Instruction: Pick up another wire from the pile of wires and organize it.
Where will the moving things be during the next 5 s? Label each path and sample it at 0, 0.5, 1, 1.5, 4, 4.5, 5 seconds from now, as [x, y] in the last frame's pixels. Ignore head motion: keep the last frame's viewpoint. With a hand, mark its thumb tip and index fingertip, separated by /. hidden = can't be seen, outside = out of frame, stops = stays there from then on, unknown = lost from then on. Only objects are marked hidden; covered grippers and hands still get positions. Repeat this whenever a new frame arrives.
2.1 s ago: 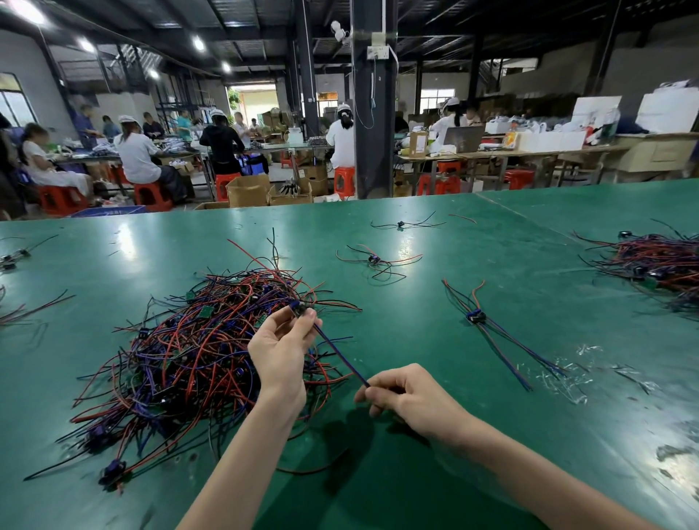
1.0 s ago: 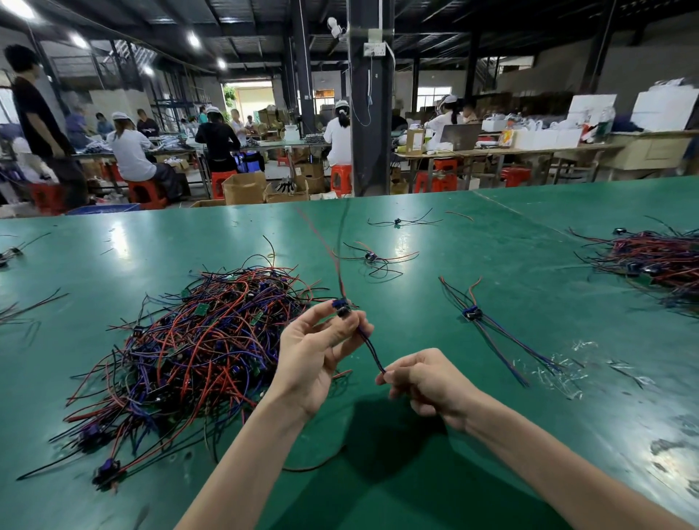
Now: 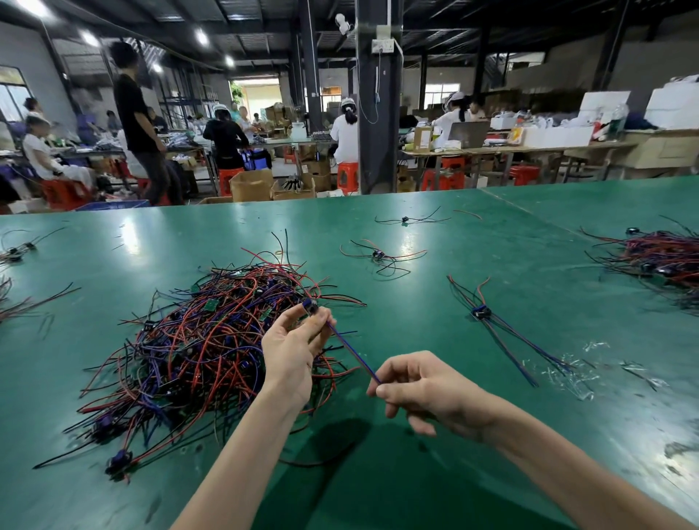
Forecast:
small module with red, black and blue wires: [310, 306] [315, 312] [355, 323] [396, 301] [486, 308] stops
small module with red, black and blue wires: hidden hidden hidden hidden hidden [262, 263] [346, 251]
left hand: [324, 312]/[314, 307] [330, 317]/[318, 313] [370, 331]/[359, 322] [394, 342]/[391, 335] unknown
right hand: [375, 395]/[372, 398] [374, 399]/[371, 402] [380, 351]/[372, 373] [403, 324]/[405, 327] [267, 317]/[260, 304] [257, 262]/[264, 257] [346, 243]/[338, 261]

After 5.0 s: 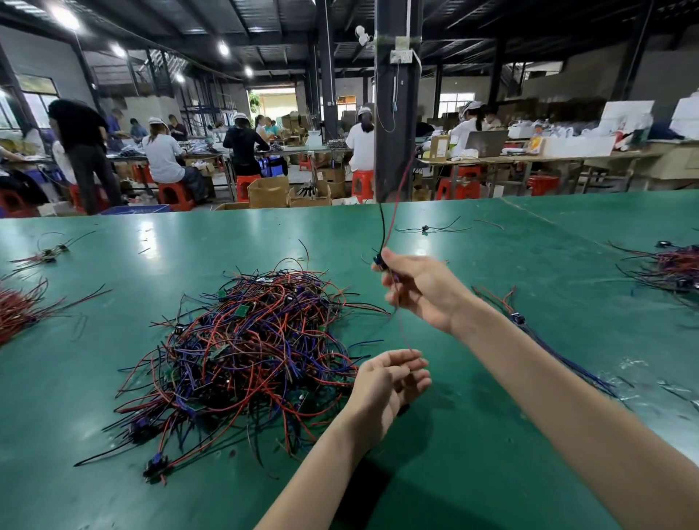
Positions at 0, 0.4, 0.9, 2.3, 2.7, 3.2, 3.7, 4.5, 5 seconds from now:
small module with red, black and blue wires: [380, 261] [432, 311] [413, 340] [406, 362] [403, 376] [402, 379] [404, 393] [409, 396] [408, 387]
left hand: [410, 371]/[421, 358] [390, 339]/[414, 346] [437, 370]/[448, 371] [414, 361]/[411, 361] [413, 369]/[414, 367] [402, 365]/[418, 369] [416, 377]/[421, 386] [426, 382]/[426, 391] [424, 372]/[425, 380]
right hand: [380, 253]/[372, 271] [433, 304]/[423, 315] [410, 329]/[406, 347] [409, 342]/[410, 351] [408, 347]/[412, 354] [406, 344]/[412, 348] [414, 341]/[411, 347] [458, 321]/[459, 326] [458, 314]/[464, 327]

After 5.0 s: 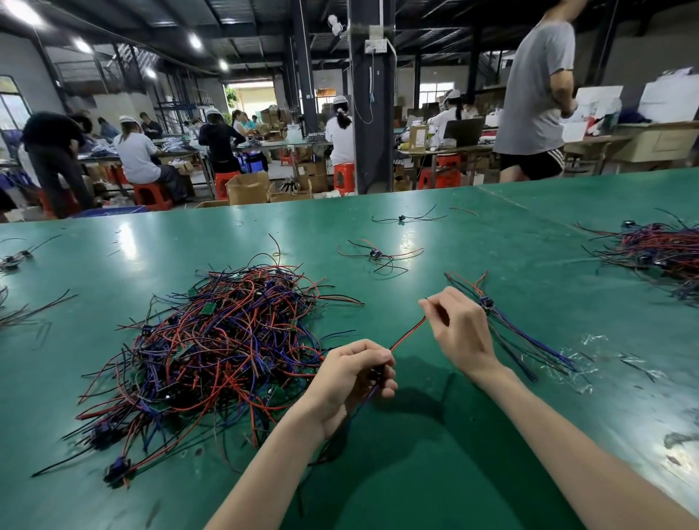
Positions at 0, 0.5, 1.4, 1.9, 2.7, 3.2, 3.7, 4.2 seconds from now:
small module with red, black and blue wires: [376, 375] [363, 366] [365, 375] [374, 382] [380, 388] [381, 388] [378, 388] [372, 381]
left hand: [390, 359]/[389, 367] [377, 353]/[377, 359] [379, 359]/[380, 367] [391, 364]/[389, 375] [396, 371]/[395, 382] [397, 371]/[395, 382] [397, 371]/[394, 382] [387, 364]/[385, 374]
right hand: [425, 300]/[431, 312] [424, 294]/[425, 314] [432, 292]/[431, 299] [429, 292]/[428, 310] [427, 292]/[427, 306] [426, 290]/[429, 306] [427, 290]/[427, 308] [428, 288]/[418, 307]

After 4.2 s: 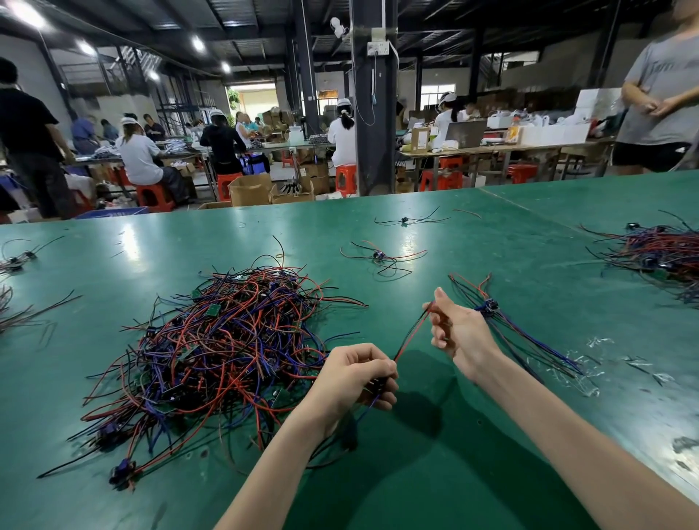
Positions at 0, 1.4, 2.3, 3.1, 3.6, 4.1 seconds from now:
small module with red, black and blue wires: [378, 384] [362, 338] [351, 331] [347, 331] [332, 324] [318, 319]
left hand: [393, 367]/[391, 376] [366, 336]/[373, 328] [359, 341]/[359, 323] [364, 342]/[353, 325] [350, 332]/[334, 317] [338, 323]/[323, 312]
right hand: [434, 290]/[423, 309] [357, 354]/[357, 357] [349, 365]/[352, 382] [356, 388]/[366, 397] [355, 398]/[364, 407] [358, 406]/[352, 399]

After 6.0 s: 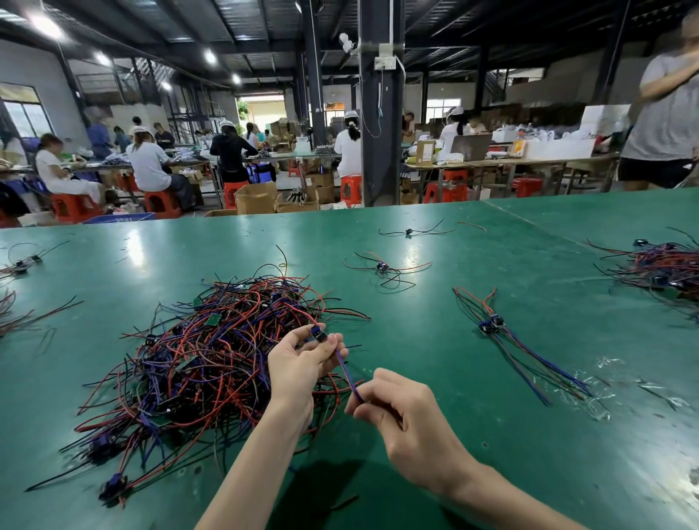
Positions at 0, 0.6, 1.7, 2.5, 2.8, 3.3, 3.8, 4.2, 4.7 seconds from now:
small module with red, black and blue wires: [318, 334] [321, 330] [311, 323] [371, 345] [372, 344] [413, 287] [501, 312] [508, 323] [509, 324]
left hand: [335, 339]/[324, 329] [338, 335]/[326, 324] [328, 330]/[316, 316] [387, 356]/[376, 320] [390, 358]/[378, 320] [385, 360]/[379, 323] [368, 350]/[374, 336] [368, 352]/[375, 340] [370, 342]/[393, 334]
right hand: [358, 402]/[350, 411] [368, 433]/[364, 435] [366, 421]/[365, 430] [382, 363]/[380, 375] [382, 368]/[380, 370] [421, 308]/[420, 309] [521, 326]/[518, 328] [526, 340]/[518, 337] [495, 319]/[498, 326]

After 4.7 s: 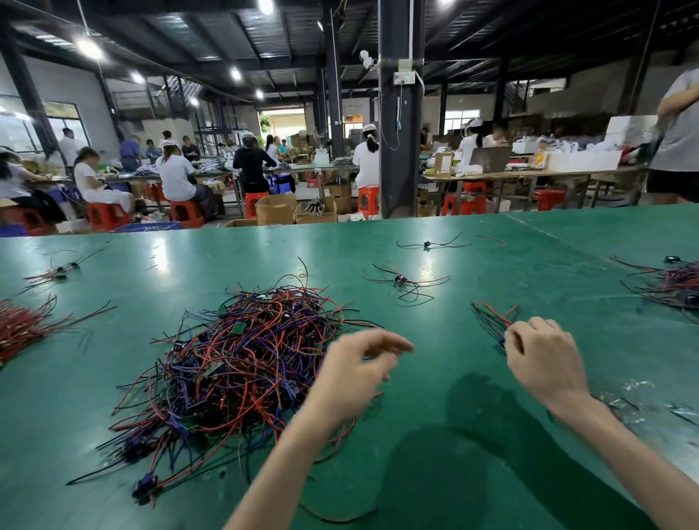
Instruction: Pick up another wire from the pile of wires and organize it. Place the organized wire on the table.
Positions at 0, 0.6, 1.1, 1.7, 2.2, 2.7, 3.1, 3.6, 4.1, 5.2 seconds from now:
small module with red and dark wires: hidden hidden [291, 242] [393, 350] [407, 371] [411, 383] [433, 295] [429, 298] [423, 300] [423, 300]
left hand: [391, 356]/[414, 349] [251, 332]/[232, 333] [291, 250]/[285, 237] [388, 356]/[402, 354] [395, 376]/[406, 381] [404, 383]/[409, 381] [389, 365]/[402, 370] [396, 371]/[404, 372] [400, 378]/[406, 373] [396, 387]/[411, 370]
right hand: [516, 336]/[519, 344] [452, 369]/[472, 389] [450, 366]/[469, 387] [418, 367]/[410, 383] [441, 358]/[434, 370] [413, 380]/[405, 378] [434, 306]/[435, 300] [404, 305]/[419, 282] [367, 287]/[361, 289] [311, 305]/[293, 306]

